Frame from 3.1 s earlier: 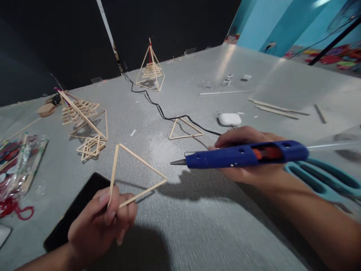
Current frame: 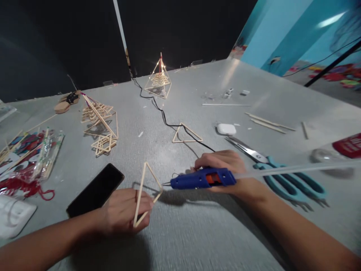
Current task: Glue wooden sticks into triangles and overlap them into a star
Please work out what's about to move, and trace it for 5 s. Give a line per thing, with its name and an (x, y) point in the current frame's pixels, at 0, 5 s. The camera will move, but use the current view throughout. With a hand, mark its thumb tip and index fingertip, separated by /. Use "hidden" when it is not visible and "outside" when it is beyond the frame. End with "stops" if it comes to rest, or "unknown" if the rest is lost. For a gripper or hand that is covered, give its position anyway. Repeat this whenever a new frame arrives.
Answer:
large wooden stick triangle: (147, 193) (136, 182)
blue hot glue gun: (201, 179) (216, 182)
left hand: (146, 208)/(153, 210) (139, 195)/(141, 195)

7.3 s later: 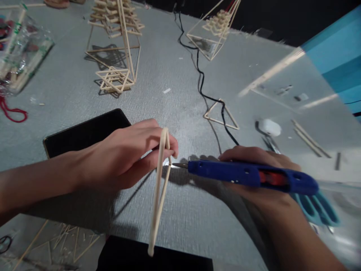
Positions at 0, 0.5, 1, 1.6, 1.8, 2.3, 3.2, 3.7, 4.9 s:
large wooden stick triangle: (162, 181) (163, 180) (164, 181) (159, 180) (159, 181) (161, 182) (163, 182) (157, 182) (126, 155)
blue hot glue gun: (246, 175) (243, 176) (242, 176) (253, 176) (257, 176) (249, 177) (244, 179) (266, 184) (266, 176)
left hand: (162, 151)/(171, 164) (162, 151)/(170, 160) (164, 150)/(171, 159) (164, 150)/(166, 163) (165, 152)/(165, 166) (165, 151)/(169, 164) (169, 155)/(173, 163) (162, 150)/(167, 164) (152, 119)/(164, 130)

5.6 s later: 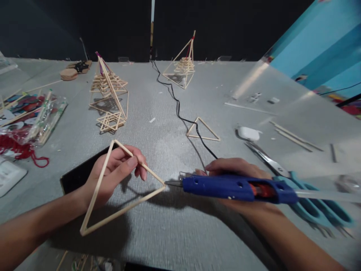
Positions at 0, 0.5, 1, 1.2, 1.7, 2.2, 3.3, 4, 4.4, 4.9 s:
large wooden stick triangle: (121, 187) (122, 188) (125, 190) (127, 193) (146, 145) (160, 163) (160, 163) (147, 136) (147, 137) (149, 139)
blue hot glue gun: (236, 188) (238, 191) (237, 187) (250, 177) (250, 168) (205, 188) (199, 191) (216, 182) (226, 170) (227, 174)
left hand: (137, 159)/(143, 165) (138, 164)/(144, 166) (144, 160)/(145, 170) (145, 161)/(146, 170) (139, 159)/(139, 166) (147, 181)/(155, 186) (148, 179)/(152, 182) (136, 149)/(137, 154) stops
right hand: (196, 171)/(203, 170) (197, 173)/(201, 171) (196, 174)/(204, 171) (204, 168)/(212, 166) (212, 159)/(222, 160) (202, 177)/(197, 174) (201, 180)/(197, 174) (204, 173)/(205, 171) (203, 166)/(207, 168) (203, 164)/(210, 171)

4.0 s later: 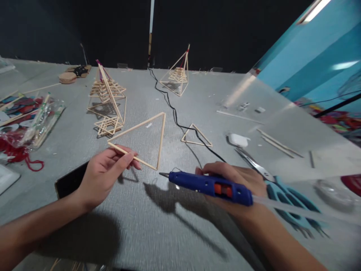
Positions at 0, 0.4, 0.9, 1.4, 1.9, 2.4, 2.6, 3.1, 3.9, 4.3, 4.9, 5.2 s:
large wooden stick triangle: (144, 142) (145, 143) (146, 145) (143, 141) (142, 142) (143, 144) (146, 148) (148, 151) (149, 152) stops
blue hot glue gun: (208, 186) (217, 175) (217, 179) (201, 184) (205, 159) (213, 176) (213, 176) (211, 177) (212, 178) (212, 179) (217, 179) (214, 182)
left hand: (133, 154)/(134, 159) (134, 156)/(135, 159) (134, 156)/(135, 159) (134, 154)/(134, 158) (131, 152)/(132, 155) (133, 150)/(133, 158) (137, 154)/(134, 164) (138, 157)/(135, 165) (139, 157)/(136, 166) (140, 158)/(137, 167) stops
right hand: (197, 177)/(198, 175) (196, 171)/(200, 173) (196, 169)/(202, 175) (194, 178)/(195, 179) (198, 163)/(202, 160) (194, 172)/(198, 173) (189, 177)/(195, 175) (189, 179)/(193, 175) (190, 181)/(194, 177) (189, 183)/(193, 177) stops

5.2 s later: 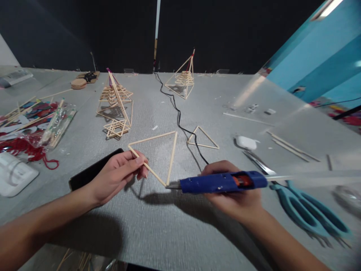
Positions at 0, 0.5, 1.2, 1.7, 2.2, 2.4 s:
large wooden stick triangle: (158, 155) (158, 155) (156, 150) (153, 148) (144, 153) (143, 154)
blue hot glue gun: (221, 183) (221, 183) (221, 180) (231, 194) (238, 194) (237, 194)
left hand: (148, 160)/(145, 166) (148, 160)/(145, 168) (146, 160)/(143, 168) (141, 158)/(141, 167) (141, 172)/(146, 174) (140, 173)/(146, 175)
right hand: (197, 185)/(200, 179) (196, 185)/(199, 179) (196, 181)/(202, 178) (209, 187)/(208, 180) (215, 188)/(212, 178) (215, 186)/(211, 179)

